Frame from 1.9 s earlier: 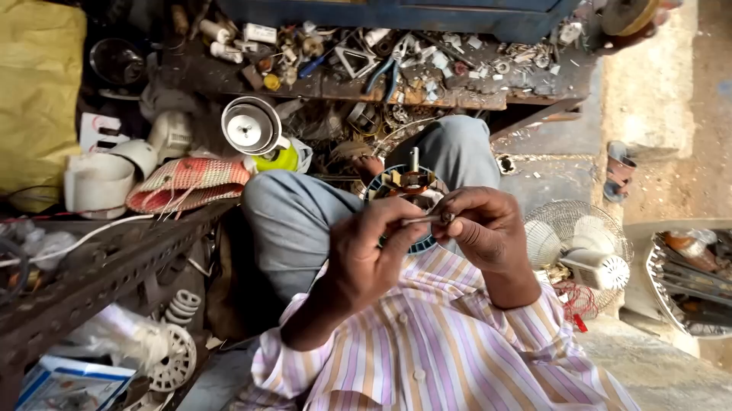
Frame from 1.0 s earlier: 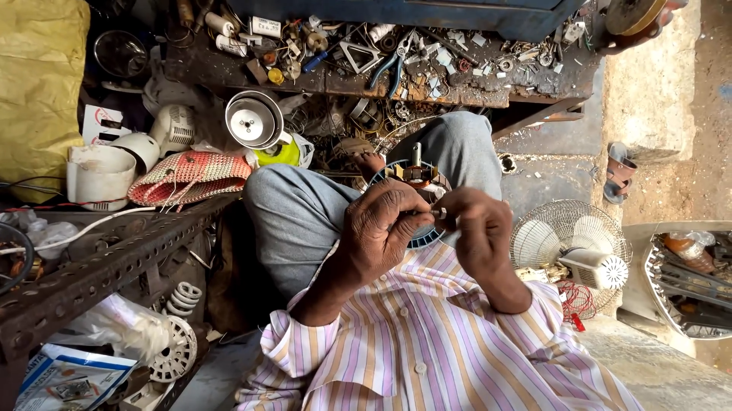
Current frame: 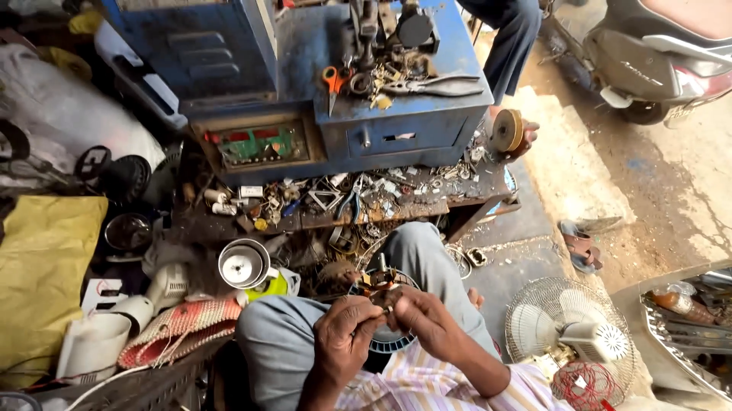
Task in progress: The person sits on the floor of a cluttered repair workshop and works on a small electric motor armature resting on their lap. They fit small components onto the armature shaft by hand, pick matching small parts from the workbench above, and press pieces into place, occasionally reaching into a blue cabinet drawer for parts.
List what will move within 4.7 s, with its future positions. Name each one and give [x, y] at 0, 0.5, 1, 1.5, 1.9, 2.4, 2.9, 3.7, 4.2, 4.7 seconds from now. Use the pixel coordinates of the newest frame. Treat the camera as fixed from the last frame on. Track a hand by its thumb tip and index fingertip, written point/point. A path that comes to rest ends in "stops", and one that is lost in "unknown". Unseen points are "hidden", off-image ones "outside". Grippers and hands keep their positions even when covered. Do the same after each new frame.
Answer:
right hand: [394, 302]/[394, 323] [389, 316]/[395, 303] [397, 315]/[402, 326] [392, 316]/[395, 322] [389, 329]/[393, 329] [389, 333]/[389, 315] [391, 317]/[395, 323] [395, 314]/[401, 323] [396, 312]/[398, 322] [393, 322]/[401, 325]

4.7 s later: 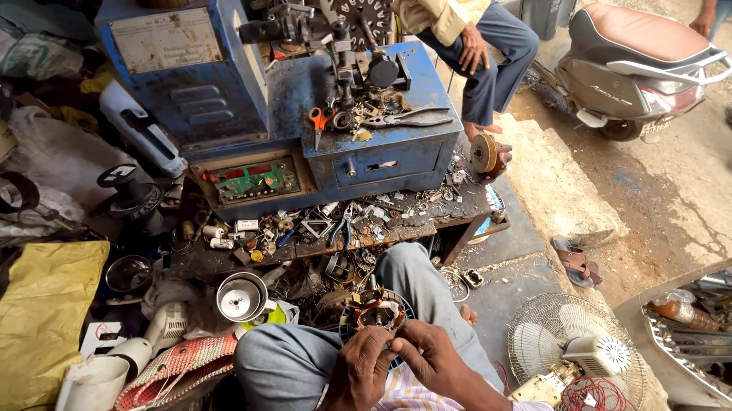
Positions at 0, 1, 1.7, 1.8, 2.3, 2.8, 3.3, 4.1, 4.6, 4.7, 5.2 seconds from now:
small metal bolt with nut: [393, 336] [398, 343] [402, 348] [405, 347] [411, 354] [409, 350] [407, 346] hidden hidden hidden [400, 350]
left hand: [394, 345]/[387, 336] [384, 338]/[390, 352] [384, 336]/[386, 360] [386, 337]/[391, 354] [411, 350]/[403, 345] [408, 346]/[407, 337] [409, 345]/[406, 339] [410, 347]/[408, 331] [411, 348]/[408, 333] [411, 346]/[407, 335] [380, 341]/[383, 368]
right hand: [395, 341]/[404, 344] [405, 354]/[405, 340] [415, 356]/[418, 345] [417, 355]/[418, 342] [419, 344]/[414, 361] [421, 340]/[416, 351] [422, 340]/[417, 357] [417, 342]/[419, 356] [413, 342]/[417, 356] [412, 342]/[415, 353] [415, 357]/[417, 341]

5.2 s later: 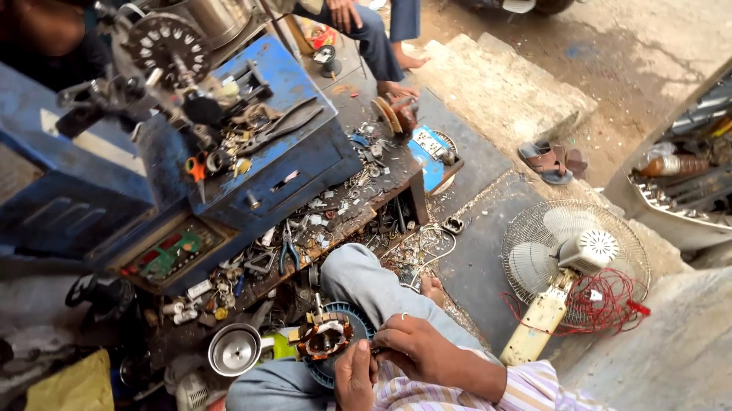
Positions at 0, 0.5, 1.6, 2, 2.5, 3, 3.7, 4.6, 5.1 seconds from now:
small metal bolt with nut: [374, 349] hidden hidden hidden hidden [374, 350] [370, 355] [342, 348] [347, 344]
left hand: [360, 343]/[374, 363] [367, 350]/[372, 364] [359, 352]/[367, 357] [373, 354]/[369, 352] [379, 346]/[374, 343] [372, 347]/[369, 342] [364, 358]/[359, 352] [335, 350]/[337, 333] [345, 350]/[343, 341]
right hand: [380, 360]/[375, 345] [385, 359]/[386, 350] [396, 343]/[396, 333] [397, 335]/[401, 345] [395, 338]/[399, 354] [378, 348]/[383, 350] [373, 354]/[372, 348] [371, 335]/[367, 326] [368, 342]/[367, 327]

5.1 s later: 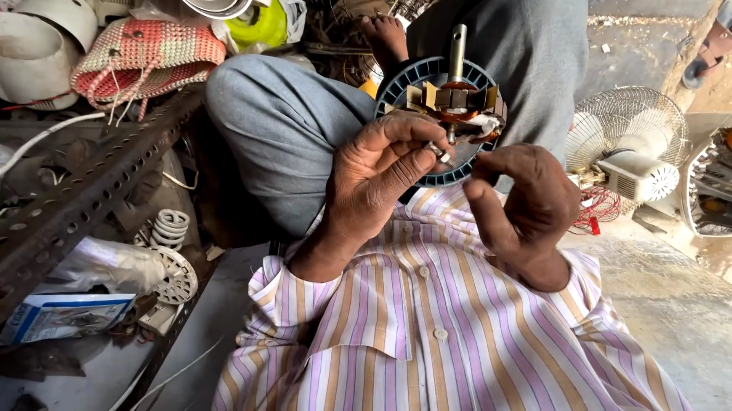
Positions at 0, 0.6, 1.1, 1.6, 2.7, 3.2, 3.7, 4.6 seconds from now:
small metal bolt with nut: [438, 152] [462, 174] [441, 186] [429, 176] [307, 121] [314, 118] [316, 123] [293, 124]
left hand: [428, 158]/[435, 142] [446, 187]/[442, 163] [434, 195]/[430, 172] [420, 176]/[423, 161] [294, 131]/[304, 113] [304, 127]/[312, 113] [305, 133]/[312, 120] [282, 132]/[288, 118]
right hand: [469, 177]/[485, 156] [460, 186]/[463, 162] [441, 193]/[441, 175] [432, 184]/[442, 161] unknown

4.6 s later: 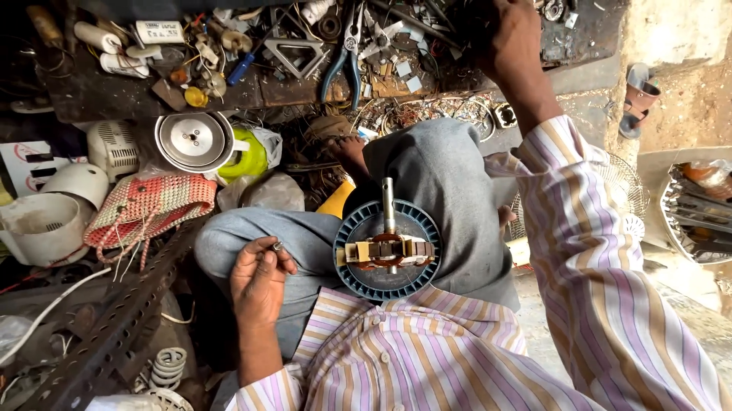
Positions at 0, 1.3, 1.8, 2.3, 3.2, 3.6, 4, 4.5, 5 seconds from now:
triangular metal bracket: [297, 55] [297, 55] [297, 55] [297, 55] [297, 55] [290, 44] [273, 33] [262, 76] [287, 82]
left hand: [268, 254]/[273, 241] [273, 222]/[284, 219] [322, 145]/[314, 142] [116, 92]/[122, 101] [234, 48]/[231, 29] [189, 48]/[194, 42] [215, 48]/[210, 56] [262, 87]/[241, 92] [273, 105]/[244, 114]
right hand: [475, 19]/[476, 2] [414, 84]/[408, 64] [312, 186]/[271, 161] [290, 128]/[282, 109] [296, 98]/[286, 65] [307, 61]/[306, 65] [289, 50]/[277, 37] outside outside/[396, 9]

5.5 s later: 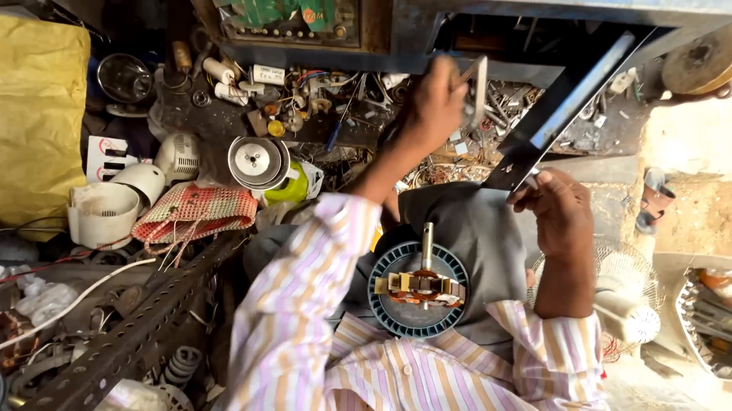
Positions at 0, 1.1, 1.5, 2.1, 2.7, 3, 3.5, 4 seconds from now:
blue metal cabinet door: [566, 105] [586, 120] [601, 117] [626, 135] [588, 115] stops
long dark metal rod: [468, 106] [468, 106] [468, 106] [468, 106] [468, 106] [457, 94] [519, 75] [500, 54]
left hand: [462, 83]/[453, 80] [374, 99]/[378, 103] [531, 56]/[533, 42] [569, 37]/[591, 13] [382, 137]/[373, 137] [392, 138]/[382, 135] [399, 138]/[391, 127] [402, 137]/[391, 125]
right hand: [549, 177]/[533, 196] [597, 205]/[573, 211] [650, 232]/[592, 227] [611, 234]/[605, 220] [486, 128]/[488, 126] [468, 103]/[470, 93] [552, 96]/[539, 79] [529, 54]/[517, 46]

